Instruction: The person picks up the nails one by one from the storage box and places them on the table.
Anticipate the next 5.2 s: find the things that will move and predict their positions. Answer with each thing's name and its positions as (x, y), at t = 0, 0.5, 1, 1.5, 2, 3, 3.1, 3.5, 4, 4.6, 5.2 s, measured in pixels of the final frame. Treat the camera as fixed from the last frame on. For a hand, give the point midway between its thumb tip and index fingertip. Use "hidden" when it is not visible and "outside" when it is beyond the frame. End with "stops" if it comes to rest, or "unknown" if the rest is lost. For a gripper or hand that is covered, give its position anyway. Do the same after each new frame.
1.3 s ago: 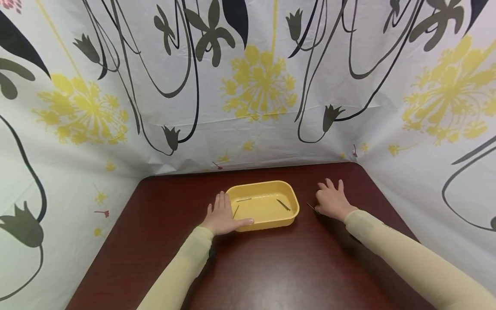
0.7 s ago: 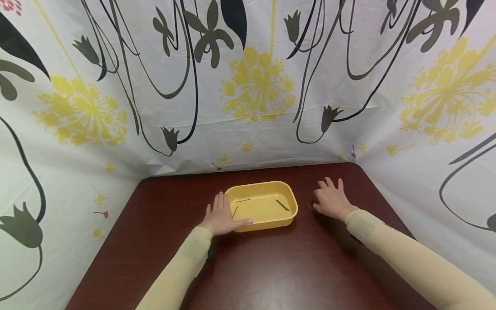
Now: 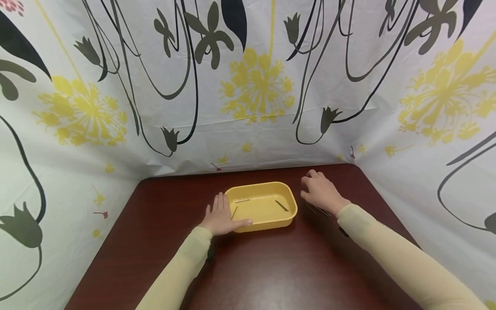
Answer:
thin dark metal nail: (282, 205) (282, 205) hidden hidden hidden hidden hidden hidden hidden (273, 201) (281, 197)
right hand: (307, 190) (289, 190) (284, 202) (281, 204) (280, 204) (280, 201) (279, 201) (278, 200) (279, 200) (281, 200) (290, 196)

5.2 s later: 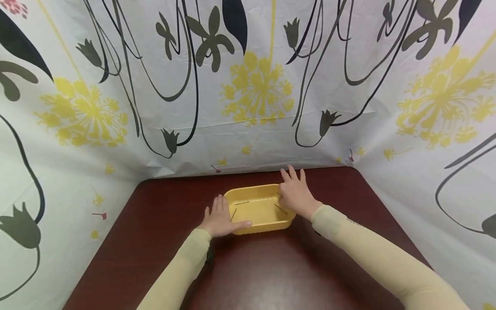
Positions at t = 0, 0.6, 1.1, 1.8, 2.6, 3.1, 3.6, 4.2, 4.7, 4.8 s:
thin dark metal nail: (280, 199) (293, 197) (304, 203) (308, 209) stops
right hand: (289, 198) (300, 197) (311, 201) (316, 208) (317, 208) (318, 207) (311, 194) (301, 188) (289, 186) (287, 187)

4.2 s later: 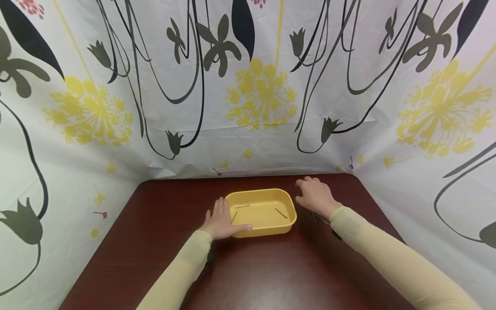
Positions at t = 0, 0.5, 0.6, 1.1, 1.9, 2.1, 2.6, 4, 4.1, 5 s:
thin dark metal nail: (281, 213) (281, 213) (281, 213) (281, 213) hidden hidden hidden (274, 207) (275, 207) (288, 202)
right hand: (302, 192) (291, 190) (289, 191) (283, 200) (280, 208) (280, 208) (279, 208) (283, 208) (284, 206) (296, 204)

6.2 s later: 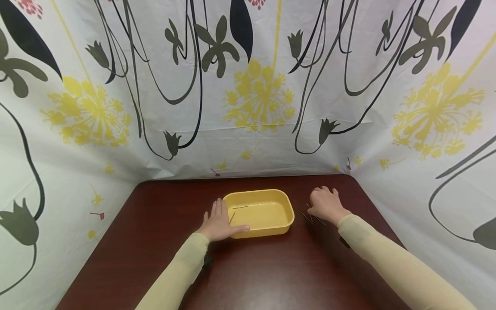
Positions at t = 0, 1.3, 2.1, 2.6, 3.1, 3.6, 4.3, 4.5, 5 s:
thin dark metal nail: (309, 207) (314, 216) hidden hidden hidden hidden hidden hidden hidden
left hand: (240, 213) (239, 213) (239, 197) (238, 207) (240, 209) (243, 210) stops
right hand: (318, 210) (323, 219) (301, 201) (290, 205) (287, 208) (286, 208) unknown

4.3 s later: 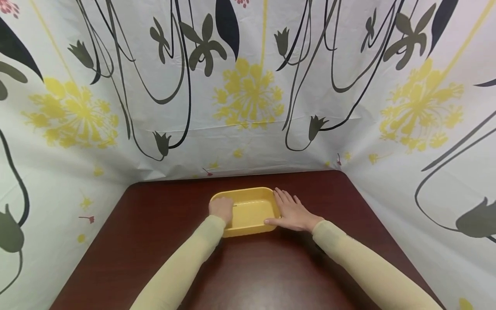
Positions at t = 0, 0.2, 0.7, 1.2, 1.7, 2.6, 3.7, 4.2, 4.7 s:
thin dark metal nail: hidden hidden hidden hidden hidden (211, 208) (178, 214) (175, 219) (175, 220)
left hand: (234, 210) (234, 210) (234, 212) (234, 213) (234, 212) (213, 209) (182, 219) stops

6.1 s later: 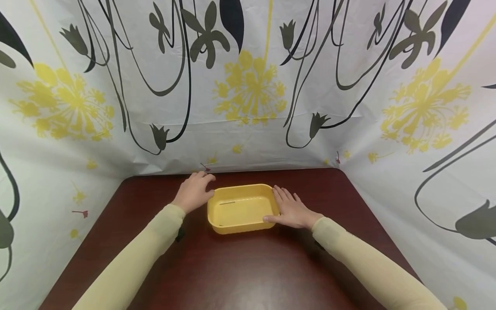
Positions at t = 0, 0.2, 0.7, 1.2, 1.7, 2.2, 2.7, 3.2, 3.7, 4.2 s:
thin dark metal nail: (228, 202) (228, 202) (228, 202) hidden hidden hidden hidden hidden (238, 199) (234, 197)
left hand: (218, 185) (223, 184) (236, 190) (235, 198) (238, 200) (237, 200) (238, 201) (241, 199) (242, 199) (237, 199)

